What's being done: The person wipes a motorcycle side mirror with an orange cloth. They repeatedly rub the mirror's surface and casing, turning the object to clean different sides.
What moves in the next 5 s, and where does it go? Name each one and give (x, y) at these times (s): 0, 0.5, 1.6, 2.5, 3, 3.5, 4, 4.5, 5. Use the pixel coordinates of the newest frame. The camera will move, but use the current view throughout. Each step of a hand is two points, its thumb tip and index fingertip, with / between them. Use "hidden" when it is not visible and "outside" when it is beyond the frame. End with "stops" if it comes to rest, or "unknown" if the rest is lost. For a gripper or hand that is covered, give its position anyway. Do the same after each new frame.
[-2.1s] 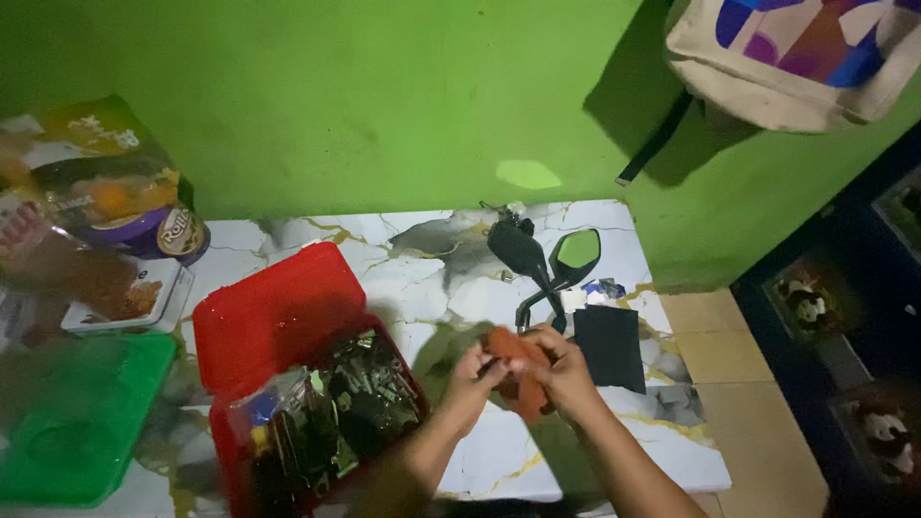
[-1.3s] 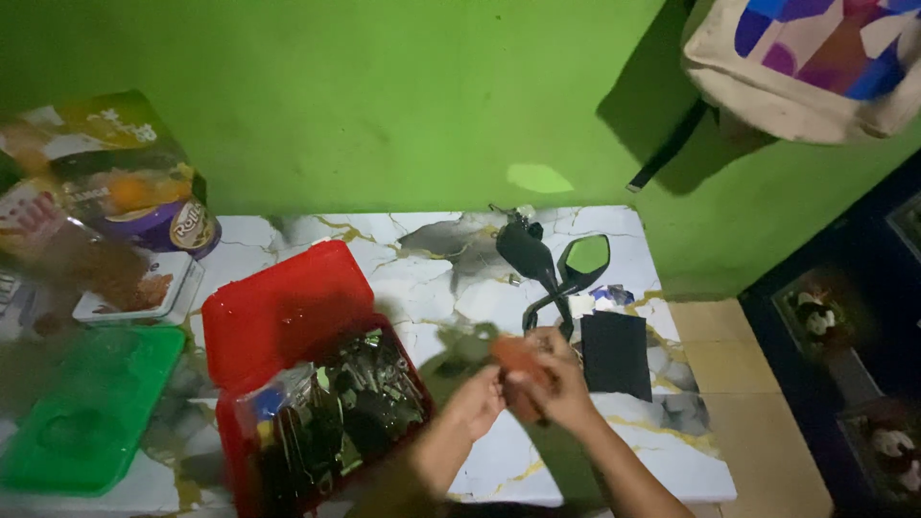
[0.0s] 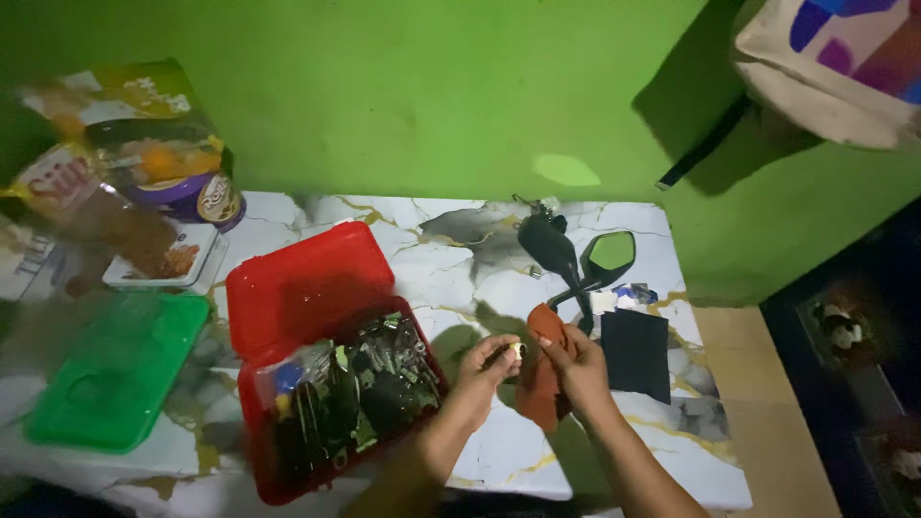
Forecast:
orange cloth: (545, 368) (517, 359) (542, 361) (610, 404) (590, 383) (546, 362) (537, 354) (536, 357) (551, 362)
small yellow-tipped part: (515, 350) (410, 340) hidden (370, 323) stops
small silver metal part: hidden hidden hidden hidden (554, 331) (539, 340) (524, 350) (508, 359) (522, 358)
left hand: (514, 351)/(516, 342) (420, 343)/(415, 329) (408, 309)/(410, 305) (535, 291)/(538, 283) (556, 330)/(562, 322) (535, 347)/(524, 349) (517, 353)/(522, 347) (502, 358)/(498, 360) (520, 356)/(519, 349)
right hand: (543, 340)/(546, 342) (505, 332)/(512, 327) (526, 333)/(535, 326) (617, 373)/(616, 377) (592, 353)/(590, 348) (539, 349)/(541, 333) (539, 358)/(537, 338) (539, 385)/(533, 340) (570, 381)/(557, 347)

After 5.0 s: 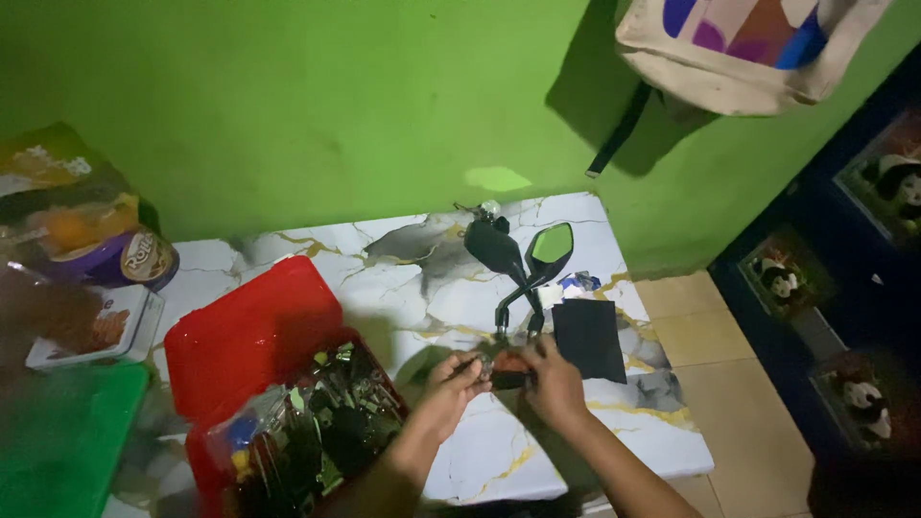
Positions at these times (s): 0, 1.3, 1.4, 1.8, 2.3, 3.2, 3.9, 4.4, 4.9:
orange cloth: (509, 366) (487, 399) (492, 394) (479, 393) (474, 400) (463, 393) (477, 389) (540, 373) (542, 377)
left hand: (479, 366)/(478, 358) (479, 376)/(486, 377) (484, 377)/(484, 376) (490, 380)/(489, 375) (470, 382)/(472, 381) (304, 414)/(309, 416) (302, 403)/(313, 395) (455, 317)/(460, 311) (508, 290)/(531, 264)
right hand: (531, 381)/(513, 350) (476, 380)/(480, 366) (483, 374)/(490, 373) (472, 382)/(474, 368) (461, 389)/(461, 373) (448, 367)/(464, 369) (468, 361)/(470, 352) (551, 340)/(545, 330) (548, 340)/(545, 326)

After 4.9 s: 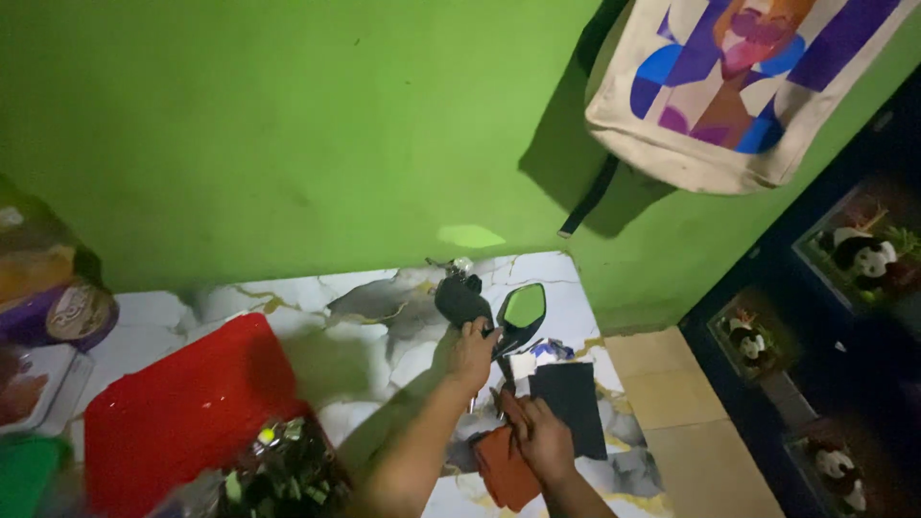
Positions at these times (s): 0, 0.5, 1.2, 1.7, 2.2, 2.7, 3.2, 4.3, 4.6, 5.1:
orange cloth: (507, 458) (509, 458) (510, 458) (509, 434) (507, 436) (513, 457) (507, 465) (407, 495) (406, 494) (410, 486)
black side mirror showing its casing: (462, 302) (419, 330) (379, 405) stops
small clear bag of parts: (459, 268) (459, 268) (459, 268) (459, 268) (434, 275) (390, 381) (356, 444) outside outside outside
left hand: (475, 356)/(499, 329) (474, 366)/(472, 345) (456, 346)/(451, 348) (464, 298)/(460, 275) (446, 294)/(450, 286) (409, 391)/(376, 359) (373, 445)/(350, 420) (220, 503)/(221, 513) outside/(226, 491) (259, 516)/(236, 496)
right hand: (514, 416)/(510, 399) (517, 421)/(516, 401) (521, 424)/(518, 398) (525, 428)/(516, 396) (520, 415)/(515, 395) (523, 423)/(522, 411) (508, 421)/(512, 409) (403, 475)/(396, 451) (403, 471)/(402, 467) (406, 467)/(396, 451)

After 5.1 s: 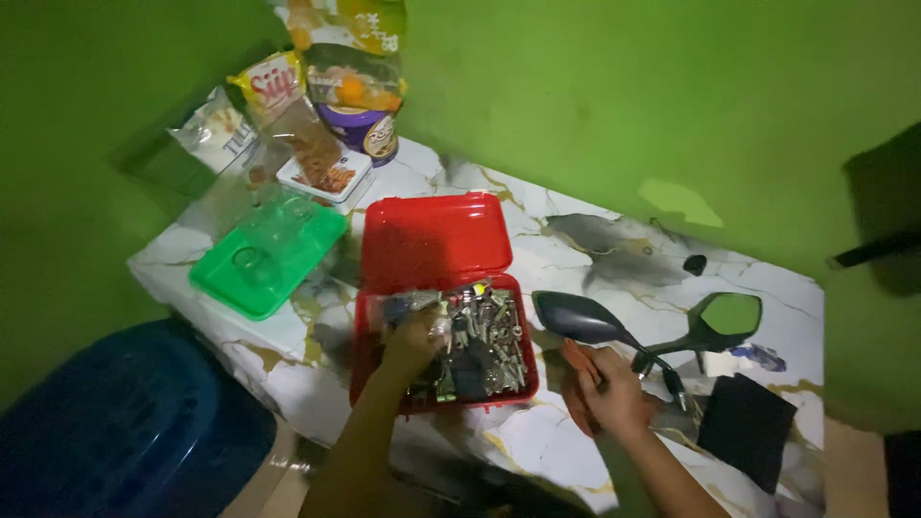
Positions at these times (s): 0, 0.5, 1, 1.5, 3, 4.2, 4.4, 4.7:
orange cloth: (580, 386) (649, 396) (668, 417) (674, 401) (625, 367) (615, 383) (629, 390) (648, 396)
left hand: (449, 337)/(439, 314) (564, 316)/(565, 295) (636, 302)/(636, 288) (655, 270)/(653, 253) (631, 341)/(630, 330) (508, 313)/(507, 313) (539, 318)/(543, 317) (620, 325)/(623, 324)
right hand: (584, 369)/(579, 352) (669, 355)/(674, 362) (693, 390)/(693, 373) (696, 381)/(697, 380) (638, 345)/(646, 343) (639, 346)/(642, 340) (666, 362)/(669, 352) (686, 373)/(683, 354)

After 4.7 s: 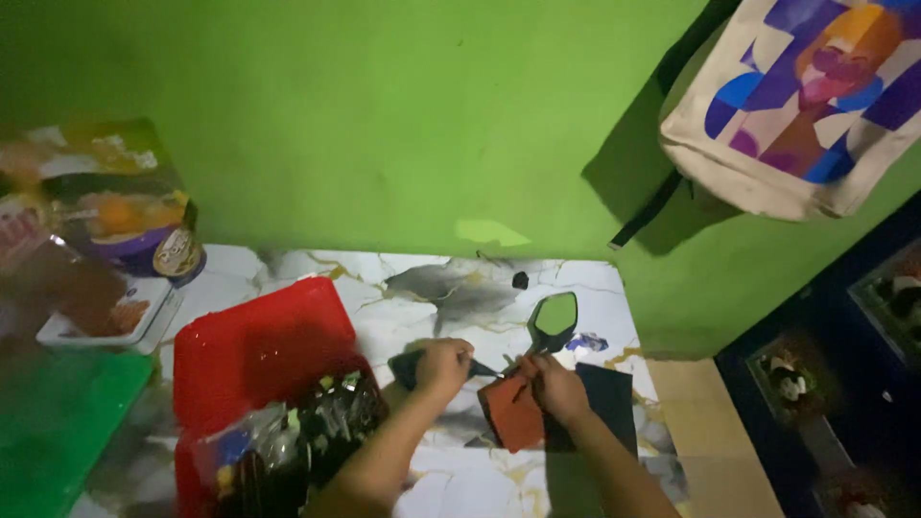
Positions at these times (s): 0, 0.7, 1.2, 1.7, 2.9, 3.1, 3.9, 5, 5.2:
orange cloth: (514, 409) (512, 391) (518, 378) (507, 378) (507, 394) (524, 379) (511, 399) (475, 403) (483, 405)
small black cap: (520, 281) (520, 281) (520, 281) (520, 279) (472, 411) stops
thin dark metal piece: (484, 255) (484, 255) hidden hidden (465, 378) hidden hidden hidden hidden
left hand: (469, 355)/(472, 353) (491, 280)/(496, 266) (494, 264)/(496, 259) (526, 281)/(515, 275) (467, 379)/(478, 370) (481, 384)/(489, 369) (455, 409)/(458, 410) (271, 390)/(274, 394) (283, 390)/(286, 392)
right hand: (534, 374)/(528, 359) (533, 369)/(526, 350) (540, 375)/(533, 366) (539, 367)/(540, 368) (531, 364)/(534, 360) (538, 335)/(529, 339) (516, 376)/(501, 366) (498, 407)/(460, 377) (492, 404)/(468, 377)

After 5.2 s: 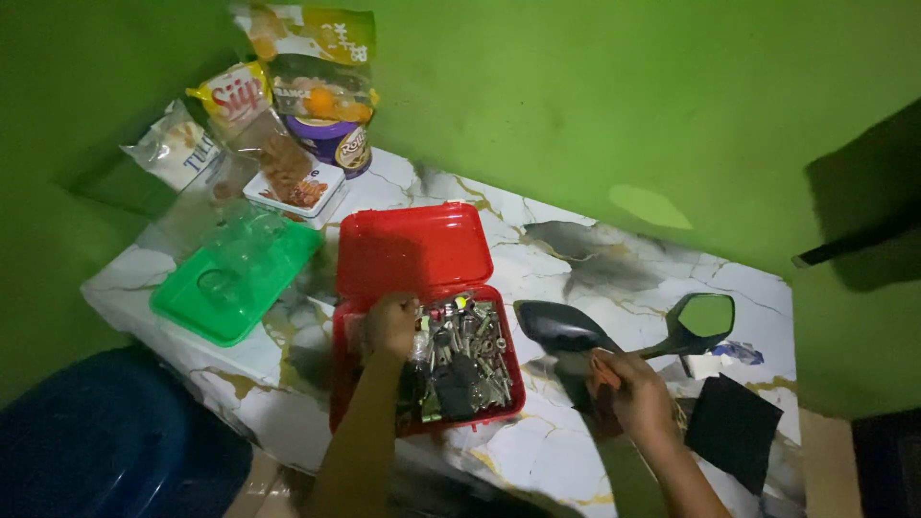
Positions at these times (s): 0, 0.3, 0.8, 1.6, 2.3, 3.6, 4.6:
orange cloth: (604, 386) (600, 387) (664, 399) (670, 417) (586, 407) (596, 414) (610, 422)
small black cap: (590, 387) (590, 387) (590, 387) (588, 387) (565, 383) hidden hidden
left hand: (415, 302)/(416, 305) (414, 302)/(411, 300) (464, 303)/(453, 304) (593, 383)/(598, 363) (588, 394)/(591, 380) (593, 379)/(598, 368) (596, 399)/(601, 401)
right hand: (614, 389)/(597, 353) (611, 391)/(590, 356) (698, 375)/(699, 381) (675, 397)/(686, 419) (595, 407)/(599, 388) (593, 396)/(608, 376) (624, 410)/(621, 385)

